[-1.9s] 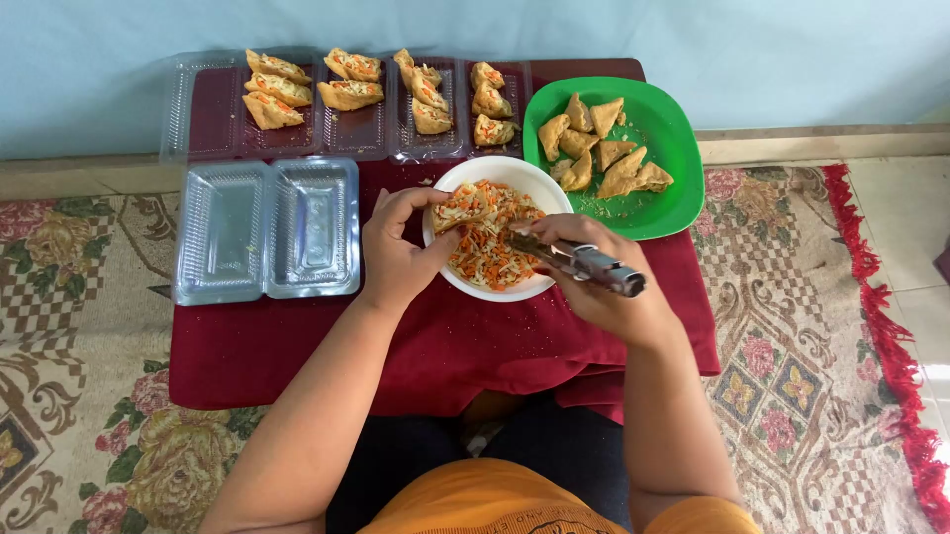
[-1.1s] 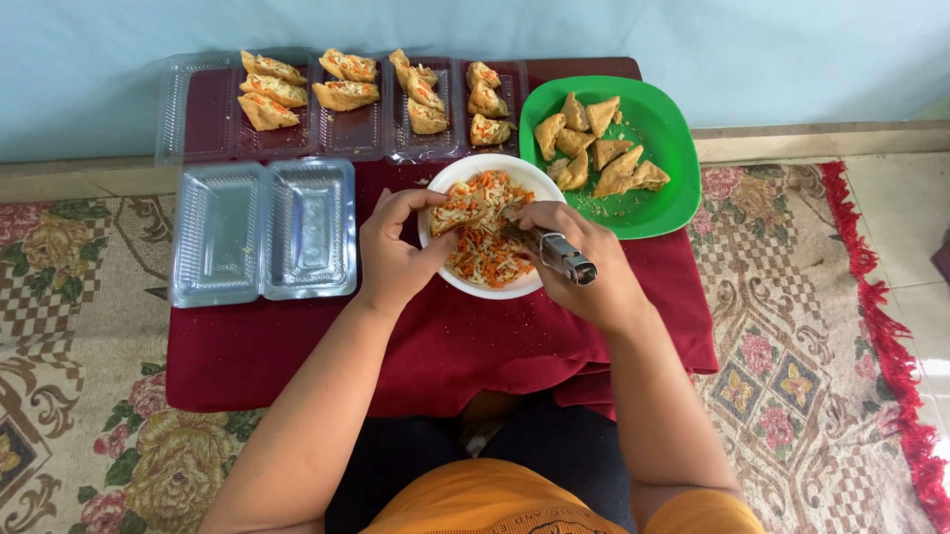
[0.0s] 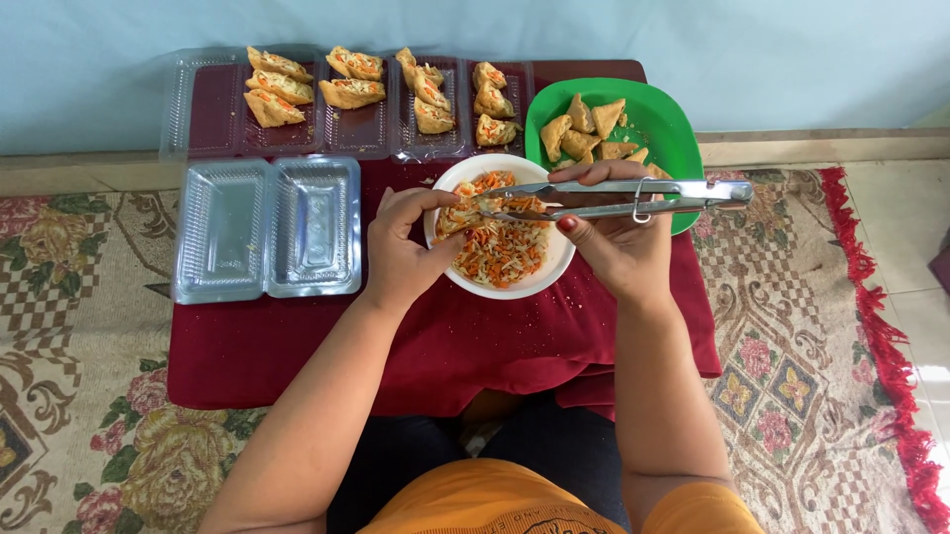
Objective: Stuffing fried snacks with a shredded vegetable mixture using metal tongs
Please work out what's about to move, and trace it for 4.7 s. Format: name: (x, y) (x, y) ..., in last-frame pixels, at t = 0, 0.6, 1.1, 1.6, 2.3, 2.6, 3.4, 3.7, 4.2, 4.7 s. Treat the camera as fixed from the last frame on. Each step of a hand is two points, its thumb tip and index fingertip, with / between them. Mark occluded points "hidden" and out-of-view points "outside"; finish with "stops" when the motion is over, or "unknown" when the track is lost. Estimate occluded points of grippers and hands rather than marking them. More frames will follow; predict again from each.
metal tongs: (616, 197) (618, 198) (627, 199) (641, 214) (604, 232) (630, 224) (595, 225) (592, 233) (592, 243) (586, 239)
left hand: (461, 231)/(453, 197) (463, 232)/(453, 196) (464, 235)/(453, 200) (464, 235)/(452, 201) (462, 231)/(453, 197) (462, 235)/(453, 201) (454, 232)/(454, 198) (455, 229)/(451, 199) (463, 236)/(458, 208) (469, 237)/(465, 214)
right hand: (561, 210)/(588, 178) (567, 211)/(597, 176) (574, 215)/(604, 179) (580, 227)/(615, 189) (546, 245)/(581, 208) (571, 228)/(613, 195) (595, 231)/(621, 183) (647, 278)/(641, 211) (645, 289)/(635, 232) (614, 278)/(630, 247)

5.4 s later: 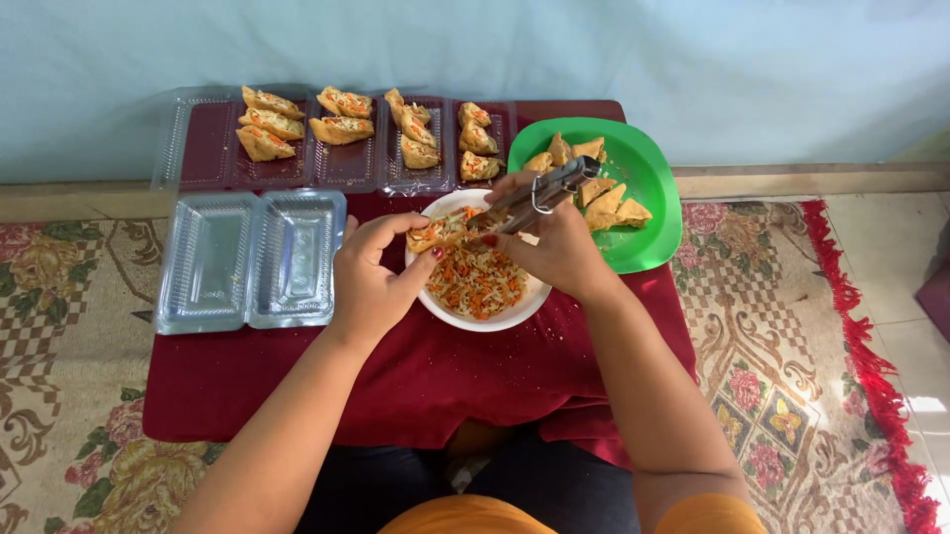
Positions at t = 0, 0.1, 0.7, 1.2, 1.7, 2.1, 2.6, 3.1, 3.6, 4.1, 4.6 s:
metal tongs: (534, 197) (539, 200) (620, 137) (590, 191) (608, 190) (588, 175) (542, 168) (568, 152) (571, 155) (530, 177) (529, 192)
left hand: (435, 252)/(425, 226) (439, 257)/(432, 228) (448, 257)/(446, 215) (451, 261)/(443, 232) (447, 257)/(439, 229) (447, 256)/(439, 228) (448, 254)/(435, 229) (446, 252)/(433, 225) (432, 255)/(431, 227) (443, 242)/(429, 224) (414, 244)/(426, 220)
right hand: (480, 236)/(490, 193) (487, 239)/(494, 198) (555, 204)/(531, 166) (526, 216)/(491, 223) (540, 204)/(501, 217) (526, 199)/(489, 207) (489, 205)/(464, 182) (502, 202)/(485, 168) (498, 196)/(492, 172) (486, 195)/(461, 191) (515, 228)/(479, 208)

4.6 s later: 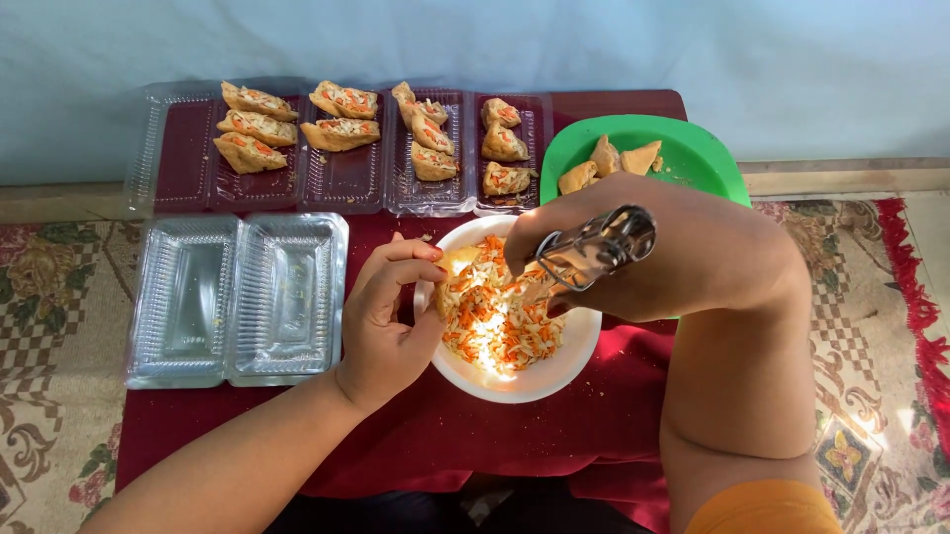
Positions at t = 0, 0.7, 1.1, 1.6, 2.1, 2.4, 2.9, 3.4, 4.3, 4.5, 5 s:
metal tongs: (576, 255) (541, 255) (534, 241) (662, 253) (590, 280) (609, 277) (604, 283) (564, 270) (534, 290) (612, 272) (665, 256)
left hand: (423, 302)/(438, 277) (432, 291)/(423, 268) (430, 295)/(414, 269) (449, 306)/(433, 276) (461, 301)/(435, 277) (458, 303)/(434, 270) (451, 307)/(432, 277) (453, 304)/(433, 279) stops
right hand: (555, 303)/(507, 273) (517, 282)/(485, 266) (516, 272)/(489, 266) (556, 257)/(528, 252) (503, 305)/(477, 285) (535, 290)/(499, 286) (551, 287)/(486, 276) (506, 288)/(446, 266) (549, 285)/(528, 312) (561, 299)/(519, 297) (539, 290)/(544, 275)

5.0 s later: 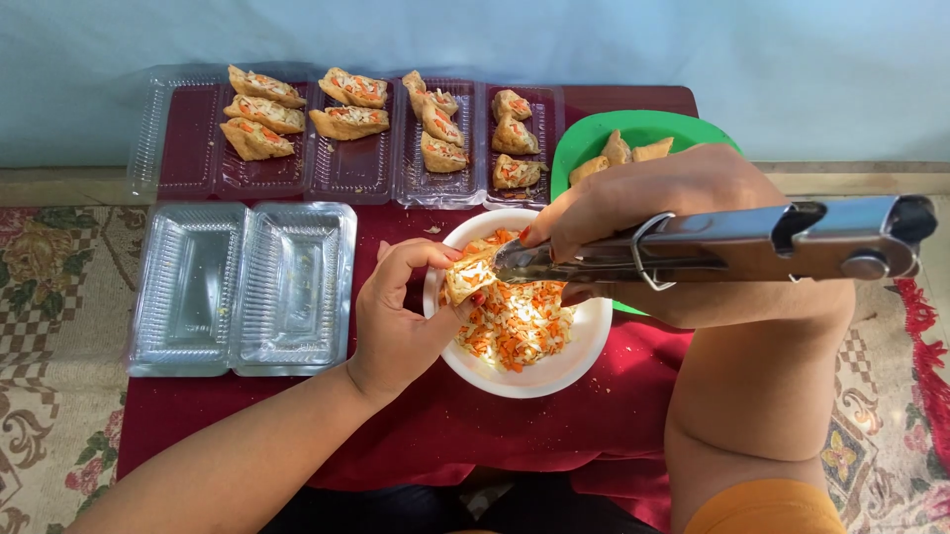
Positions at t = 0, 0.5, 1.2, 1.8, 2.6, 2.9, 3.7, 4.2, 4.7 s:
metal tongs: (690, 249) (604, 270) (728, 249) (683, 249) (610, 257) (725, 264) (679, 255) (629, 274) (610, 280)
right hand: (560, 281)/(565, 266) (565, 296)/(524, 285) (613, 265)/(589, 252) (608, 270)/(561, 245) (579, 270)/(529, 269) (603, 267)/(588, 263) (575, 239)/(534, 239) (563, 276)/(515, 278) (523, 290)/(496, 280)

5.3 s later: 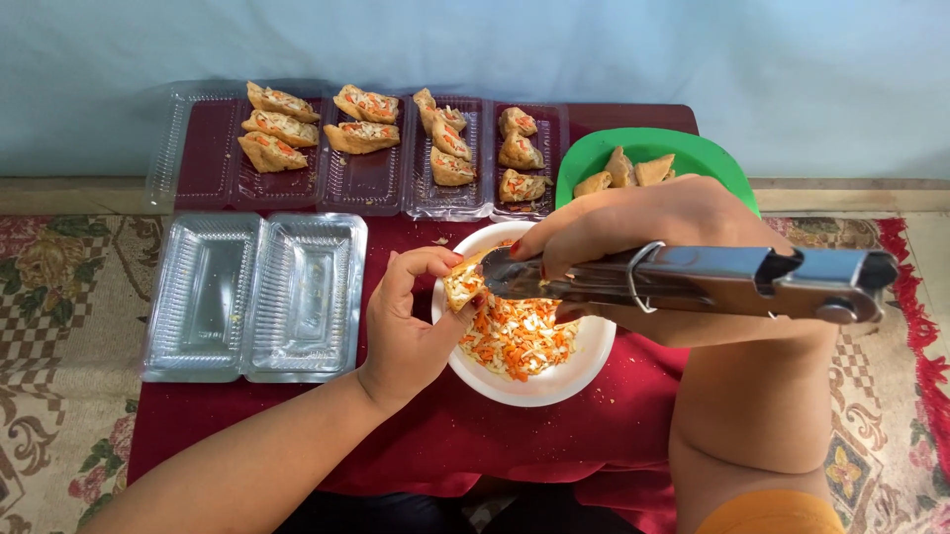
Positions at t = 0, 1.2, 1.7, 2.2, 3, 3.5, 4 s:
metal tongs: (675, 279) (662, 232) (554, 257) (743, 248) (733, 280) (619, 315) (650, 302)
fried tofu pocket: (466, 280) (471, 273) (455, 260) (474, 271) (466, 269) stops
left hand: (477, 297)/(446, 276) (469, 293)/(442, 270) (457, 283)/(427, 255) (464, 296)/(445, 264) (462, 290)/(436, 262) (456, 294)/(434, 261) (470, 288)/(438, 265)
right hand: (556, 309)/(540, 280) (580, 278)/(561, 232) (541, 287)/(514, 285) (614, 262)/(597, 255) (609, 304)/(610, 234) (573, 353)/(543, 305) (564, 335)/(586, 297)

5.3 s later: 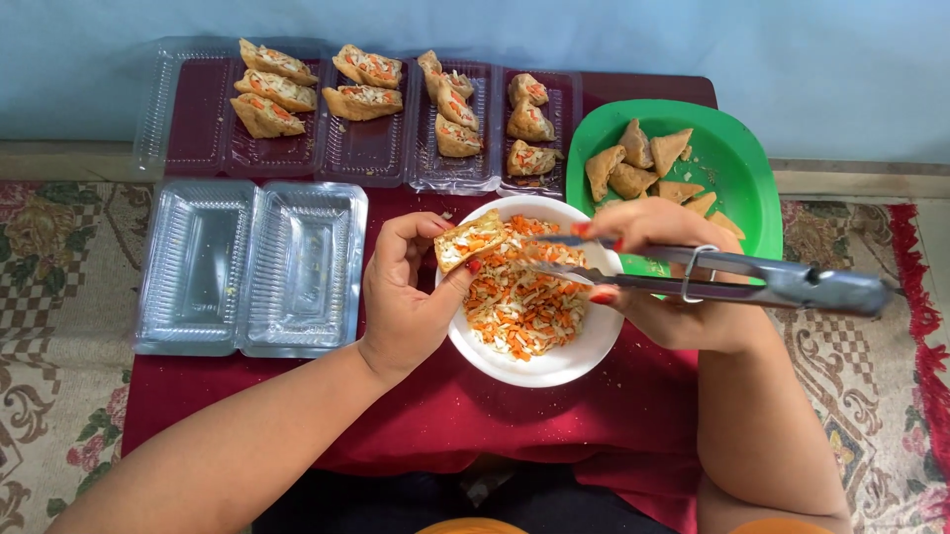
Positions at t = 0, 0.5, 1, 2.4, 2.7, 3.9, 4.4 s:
metal tongs: (698, 274) (681, 310) (657, 287) (731, 269) (694, 292) (714, 302) (733, 283)
fried tofu pocket: (469, 242) (468, 241) (470, 241) (490, 268) stops
left hand: (477, 262)/(440, 237) (462, 267)/(438, 233) (460, 269)/(439, 232) (484, 292)/(468, 255) (483, 292)/(469, 257) (483, 291)/(466, 254) (488, 284)/(466, 250)
right hand: (586, 289)/(620, 259) (597, 352)/(597, 320) (578, 320)/(585, 283) (636, 303)/(667, 258) (601, 313)/(619, 283) (610, 319)/(641, 277) (634, 309)/(667, 263)

